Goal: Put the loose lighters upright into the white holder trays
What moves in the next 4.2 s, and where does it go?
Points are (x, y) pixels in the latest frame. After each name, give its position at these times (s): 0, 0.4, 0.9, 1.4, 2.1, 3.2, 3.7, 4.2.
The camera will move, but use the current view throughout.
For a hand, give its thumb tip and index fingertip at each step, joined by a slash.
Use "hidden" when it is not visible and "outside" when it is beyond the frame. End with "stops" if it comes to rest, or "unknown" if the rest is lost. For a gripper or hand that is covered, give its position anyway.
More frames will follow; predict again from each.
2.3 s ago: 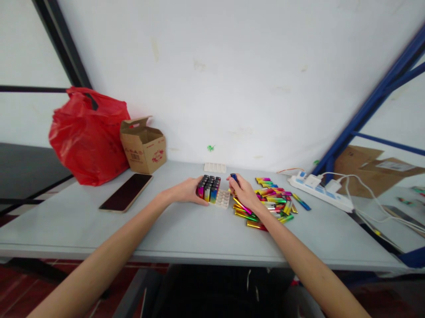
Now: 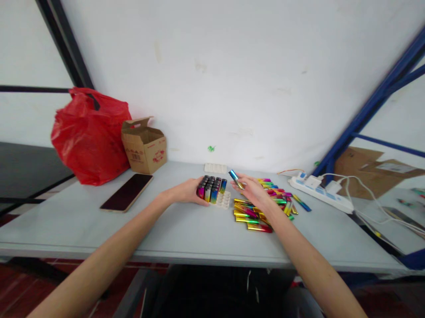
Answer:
blue and gold lighter: (236, 179) (234, 181) (241, 183) (231, 185) (228, 189) (222, 188) stops
right hand: (237, 180)/(233, 176) (233, 177)/(233, 178) (234, 179)/(239, 190) (228, 182)/(233, 191) (228, 186)/(231, 192) (242, 177)/(243, 174) (232, 177)/(235, 188) unknown

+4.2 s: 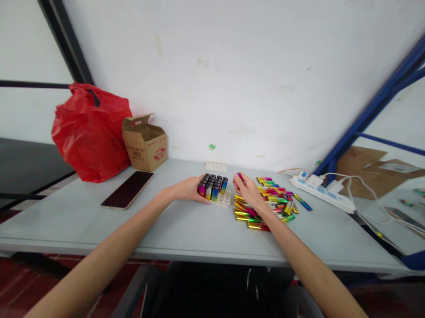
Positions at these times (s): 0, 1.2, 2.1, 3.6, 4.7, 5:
silver and gold lighter: hidden (248, 196) (240, 176) (233, 188) (222, 192) (222, 192)

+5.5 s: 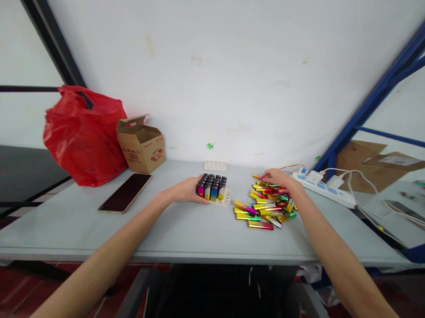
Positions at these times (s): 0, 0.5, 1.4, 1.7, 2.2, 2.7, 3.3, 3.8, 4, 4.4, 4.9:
magenta and gold lighter: (261, 177) (246, 172) (239, 180) (239, 184) (233, 186) (223, 193) (220, 196) stops
red and gold lighter: hidden hidden hidden hidden hidden hidden (258, 186) (252, 183) (251, 176) (246, 173) (249, 177)
right hand: (263, 179)/(262, 180) (245, 167)/(246, 170) (231, 177)/(235, 187) (231, 180)/(240, 191) (227, 183)/(231, 192) (217, 195)/(226, 201) (252, 188)/(252, 187) (250, 177)/(249, 176) (255, 167)/(250, 166) (244, 174)/(245, 168) (241, 171)/(246, 183)

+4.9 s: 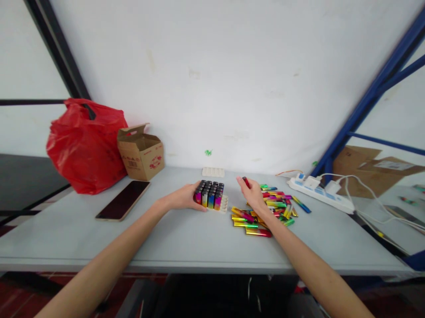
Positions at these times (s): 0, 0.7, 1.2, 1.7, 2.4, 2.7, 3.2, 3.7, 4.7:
red and gold lighter: (246, 183) (231, 191) (227, 191) (226, 192) (226, 192) (226, 192) (226, 192) (226, 192) hidden
magenta and gold lighter: (243, 214) (243, 214) (243, 214) (242, 214) (242, 190) (238, 176) (245, 180) (245, 185) (229, 192)
right hand: (239, 177)/(244, 190) (227, 187)/(232, 195) (226, 193)/(228, 196) (232, 210)/(233, 206) (240, 182)/(236, 180) (244, 177)/(246, 178) (237, 178)/(241, 185) (238, 181)/(244, 193) (226, 194)/(232, 200)

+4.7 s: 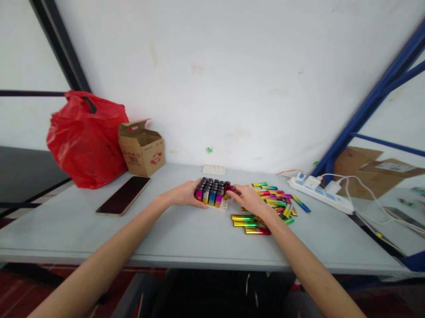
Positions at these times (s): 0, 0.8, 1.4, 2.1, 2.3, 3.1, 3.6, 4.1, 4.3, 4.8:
green and gold lighter: (260, 185) (255, 183) (253, 182) (251, 178) (246, 183) (235, 187) (230, 193) (226, 195) stops
red and gold lighter: hidden hidden hidden hidden hidden hidden hidden hidden (258, 191) (255, 182)
right hand: (227, 191)/(232, 198) (254, 181)/(249, 178) (258, 187)/(256, 184) (250, 170)/(248, 180) (244, 173)/(247, 189) (233, 185)/(234, 188) (224, 195)/(232, 198) (255, 189)/(251, 188) (257, 195)/(254, 194) (253, 183)/(252, 188)

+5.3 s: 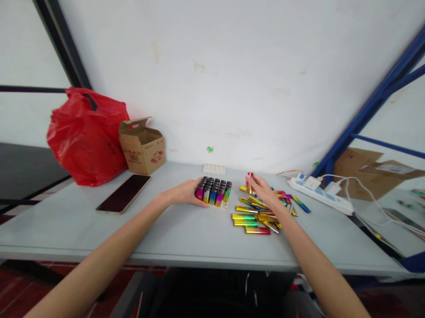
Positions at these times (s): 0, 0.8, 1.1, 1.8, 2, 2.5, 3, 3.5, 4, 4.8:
red and gold lighter: (250, 182) (243, 188) (240, 185) (228, 196) stops
blue and gold lighter: (266, 188) (266, 188) (266, 188) (266, 188) (266, 188) (261, 185) (258, 184) (243, 187) (244, 183) (235, 189)
right hand: (246, 177)/(248, 185) (239, 178)/(243, 193) (240, 177)/(234, 187) (224, 196)/(230, 195) (222, 199)/(231, 200) (256, 182)/(252, 179) (256, 185)/(254, 184) (237, 184)/(242, 190) (236, 179)/(239, 189) (230, 189)/(237, 197)

